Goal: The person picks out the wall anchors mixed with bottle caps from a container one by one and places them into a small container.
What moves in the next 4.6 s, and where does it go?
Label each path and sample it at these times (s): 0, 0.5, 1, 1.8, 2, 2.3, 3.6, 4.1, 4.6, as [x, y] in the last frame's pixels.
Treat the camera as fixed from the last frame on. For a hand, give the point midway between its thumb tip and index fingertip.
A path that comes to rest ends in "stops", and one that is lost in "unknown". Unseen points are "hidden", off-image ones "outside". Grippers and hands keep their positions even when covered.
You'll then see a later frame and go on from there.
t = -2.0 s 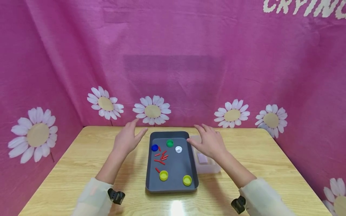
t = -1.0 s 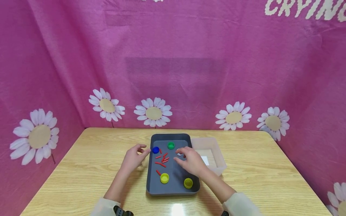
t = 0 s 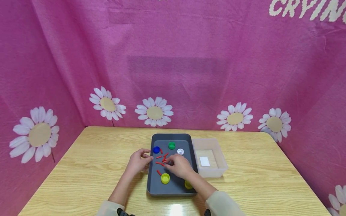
red wall anchor: [163, 165] [163, 165] [165, 161] [189, 147] [196, 145] [198, 146] [200, 157] stops
right hand: [168, 163] [168, 164] [169, 160] [193, 146] [199, 145] [200, 146] [199, 144] [190, 144] [173, 157]

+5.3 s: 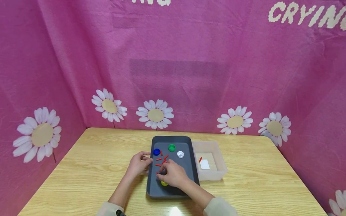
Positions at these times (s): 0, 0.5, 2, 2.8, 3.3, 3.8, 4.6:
red wall anchor: [158, 175] [158, 174] [171, 158] [185, 152] [195, 150] [198, 151] hidden
right hand: [161, 172] [162, 174] [175, 158] [189, 152] [200, 151] stops

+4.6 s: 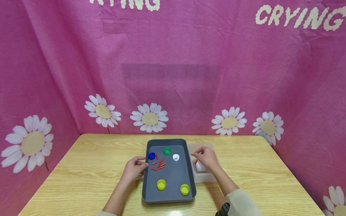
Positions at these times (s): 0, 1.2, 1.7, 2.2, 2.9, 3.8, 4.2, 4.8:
right hand: [197, 153] [180, 150] [169, 157] [165, 164] stops

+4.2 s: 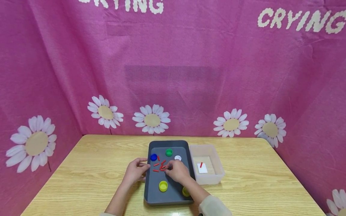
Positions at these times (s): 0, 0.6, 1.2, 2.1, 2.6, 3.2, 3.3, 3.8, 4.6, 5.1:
red wall anchor: [163, 170] [164, 167] [165, 165] [173, 158] [182, 155] [194, 154] [196, 154] [199, 154] [198, 153] [197, 162]
right hand: [168, 168] [169, 166] [170, 163] [178, 156] [187, 154] [198, 153] [200, 153] stops

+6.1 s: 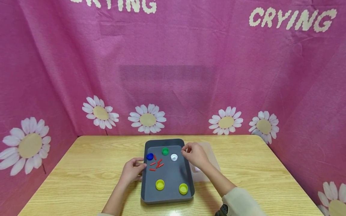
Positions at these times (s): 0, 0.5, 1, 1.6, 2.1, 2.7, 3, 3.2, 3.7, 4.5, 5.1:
red wall anchor: [152, 170] [152, 170] [152, 170] [152, 170] [152, 170] [152, 170] [152, 170] [152, 170] [152, 170] [158, 164] [162, 162]
right hand: [184, 150] [176, 153] [168, 157] [163, 163] [160, 167] [157, 168] [157, 169] [157, 169] [158, 168] [163, 162] [167, 160]

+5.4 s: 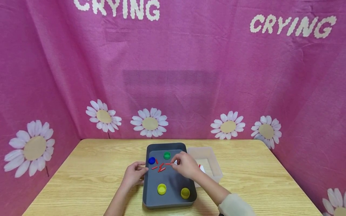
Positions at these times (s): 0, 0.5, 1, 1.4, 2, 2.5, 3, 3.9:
red wall anchor: [169, 164] [178, 161] [187, 158] [196, 156] [201, 152] [199, 150] [198, 151] [195, 156]
right hand: [174, 162] [182, 160] [192, 157] [200, 155] [205, 152] [203, 150] [202, 151] [198, 153]

